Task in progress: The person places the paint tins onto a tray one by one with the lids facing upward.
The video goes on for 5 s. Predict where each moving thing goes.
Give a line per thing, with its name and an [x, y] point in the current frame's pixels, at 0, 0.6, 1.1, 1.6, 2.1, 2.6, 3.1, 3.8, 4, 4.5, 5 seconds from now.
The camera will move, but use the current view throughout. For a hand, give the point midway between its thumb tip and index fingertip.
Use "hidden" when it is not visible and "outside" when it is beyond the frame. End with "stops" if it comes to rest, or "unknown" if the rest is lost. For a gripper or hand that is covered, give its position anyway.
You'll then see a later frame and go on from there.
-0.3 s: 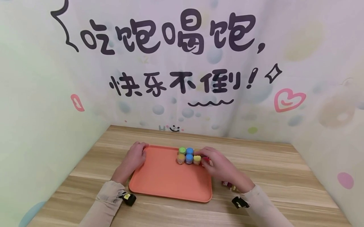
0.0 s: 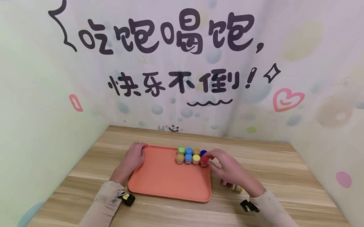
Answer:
purple paint tin: [226, 183] [226, 183] [226, 183] [227, 180] [225, 176] [217, 170] [207, 168] [205, 170] stops
right hand: [205, 161] [216, 169] [221, 177] [223, 181] [222, 177] [216, 171] [206, 169] [203, 170] [203, 170] [210, 167] [219, 171]

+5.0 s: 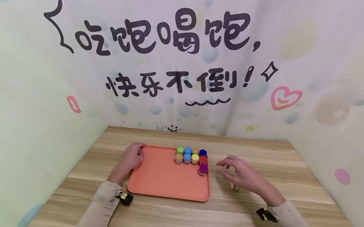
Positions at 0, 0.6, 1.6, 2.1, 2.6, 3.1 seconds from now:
yellow paint tin: [235, 185] [235, 185] [233, 181] [221, 172] [205, 168] [198, 164]
right hand: [218, 170] [230, 180] [228, 180] [219, 173] [204, 168] [195, 166]

